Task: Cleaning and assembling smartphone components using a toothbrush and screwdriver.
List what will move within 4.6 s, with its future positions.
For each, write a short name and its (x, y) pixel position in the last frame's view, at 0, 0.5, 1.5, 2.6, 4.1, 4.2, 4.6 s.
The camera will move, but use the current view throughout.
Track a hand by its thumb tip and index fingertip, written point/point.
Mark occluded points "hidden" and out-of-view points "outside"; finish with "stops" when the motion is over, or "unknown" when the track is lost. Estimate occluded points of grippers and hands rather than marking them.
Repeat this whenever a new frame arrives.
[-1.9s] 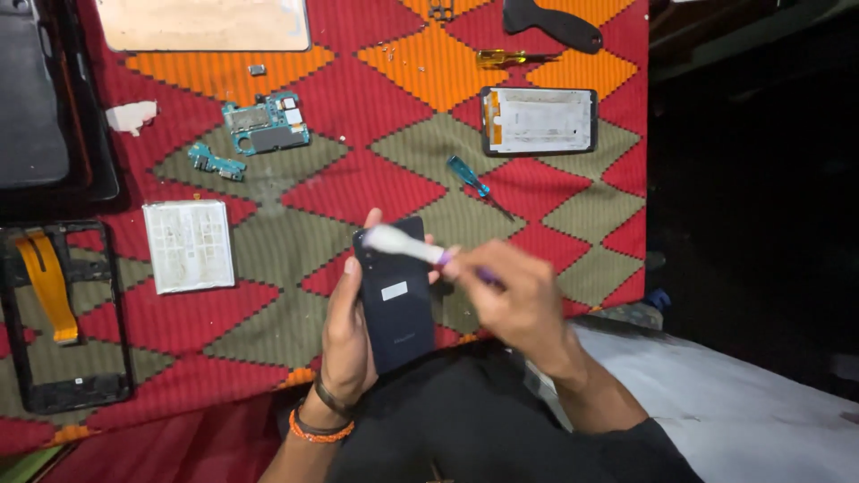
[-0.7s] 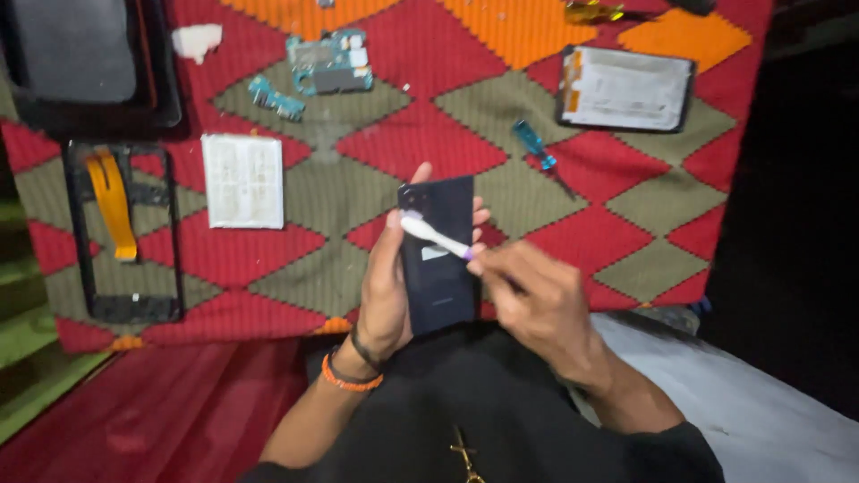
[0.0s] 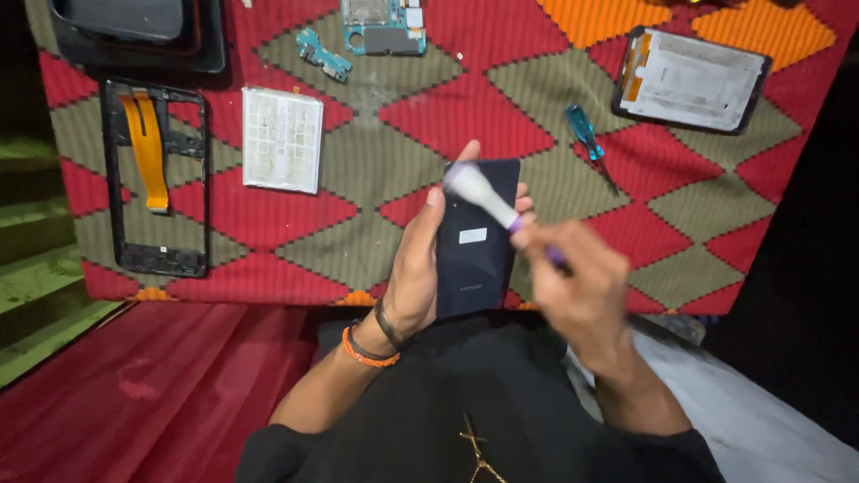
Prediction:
white and purple toothbrush: (510, 220) (509, 221) (529, 204) (519, 232) (509, 206) (489, 226) (510, 203)
left hand: (440, 188)/(478, 149) (433, 188)/(476, 144) (443, 187)/(487, 154) (422, 187)/(468, 145) (489, 247)/(480, 154) (484, 245)/(476, 151) (484, 239)/(476, 149)
right hand: (527, 230)/(526, 232) (524, 231)/(528, 231) (535, 225)/(536, 227) (544, 234)/(543, 238) (519, 223)/(518, 222) (503, 240)/(502, 240) (519, 221)/(521, 223)

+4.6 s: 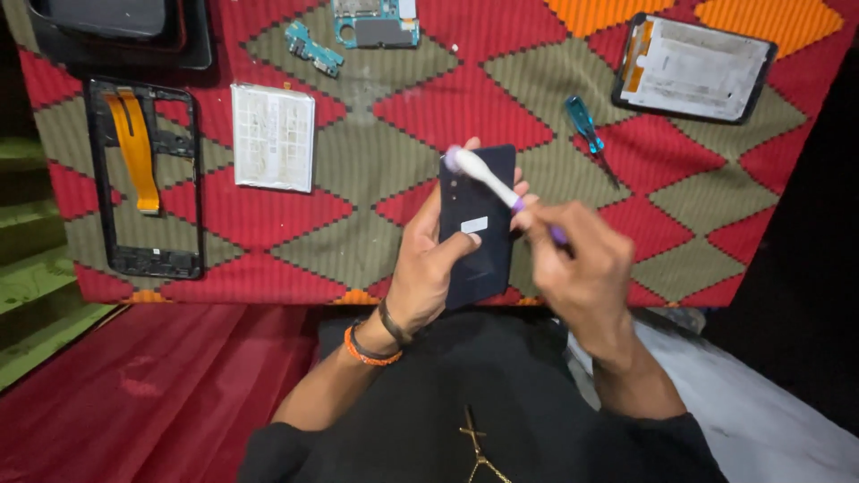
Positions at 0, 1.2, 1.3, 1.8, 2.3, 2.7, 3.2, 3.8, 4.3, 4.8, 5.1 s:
white and purple toothbrush: (511, 200) (497, 214) (517, 196) (515, 201) (521, 195) (492, 231) (495, 235) (515, 204) (519, 217) (673, 156) (779, 41)
phone back cover: (476, 227) (477, 227) (478, 226) (475, 222) (477, 224) (473, 223) (474, 224) (478, 228) (475, 226) (481, 199) (478, 182)
left hand: (485, 238)/(476, 145) (488, 229)/(475, 149) (490, 237)/(481, 154) (484, 231)/(470, 144) (486, 230)/(474, 147) (483, 228)/(468, 141) (486, 238)/(480, 156) (482, 238)/(474, 168) (487, 232)/(486, 166) (479, 189)/(457, 132) (485, 158)/(452, 102)
right hand: (520, 219)/(522, 220) (514, 224)/(510, 228) (524, 215)/(522, 214) (523, 223)/(524, 218) (529, 217)/(528, 218) (514, 240)/(516, 237) (520, 242)/(518, 245) (523, 228)/(522, 229) (530, 225)/(537, 222) (680, 178)/(683, 162) (781, 87)/(810, 51)

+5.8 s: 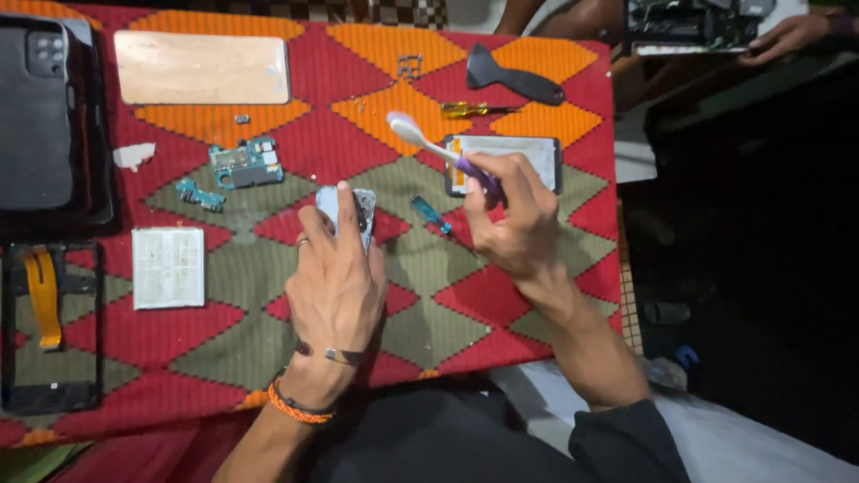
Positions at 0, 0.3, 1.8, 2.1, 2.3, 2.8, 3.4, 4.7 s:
white and purple toothbrush: (450, 157) (449, 163) (381, 170) (374, 182) (377, 206) (373, 221) (369, 212) (381, 251)
left hand: (370, 246)/(341, 188) (388, 242)/(338, 190) (332, 221)/(336, 179) (334, 222)/(330, 185) (332, 239)/(330, 175) (337, 259)/(331, 177) (339, 281)/(332, 176) (338, 301)/(335, 177)
right hand: (472, 178)/(469, 160) (470, 184)/(465, 166) (404, 189)/(399, 169) (400, 200)/(396, 179) (393, 217)/(399, 201) (392, 228)/(389, 224) (384, 221)/(385, 206) (396, 252)/(395, 240)

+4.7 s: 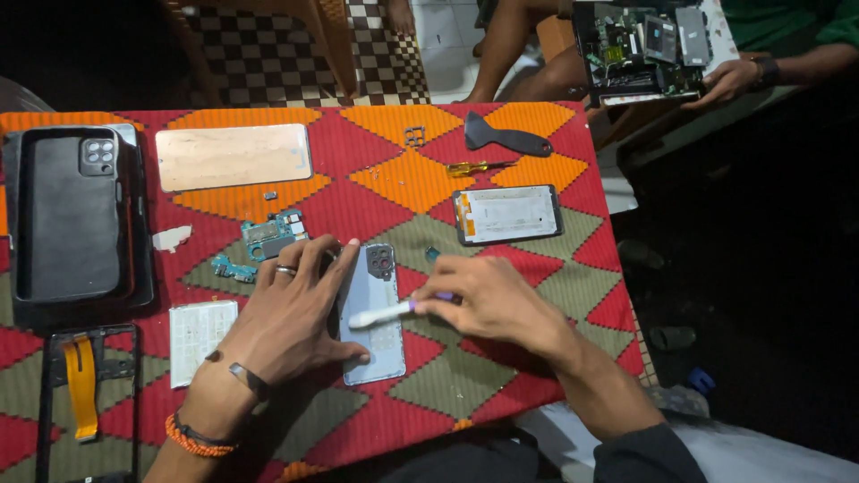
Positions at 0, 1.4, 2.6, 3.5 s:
white and purple toothbrush: (405, 307) (427, 263) (402, 258) (414, 323)
right hand: (420, 307)/(417, 295) (450, 276)/(445, 263) (438, 265)/(418, 249) (462, 302)/(441, 301)

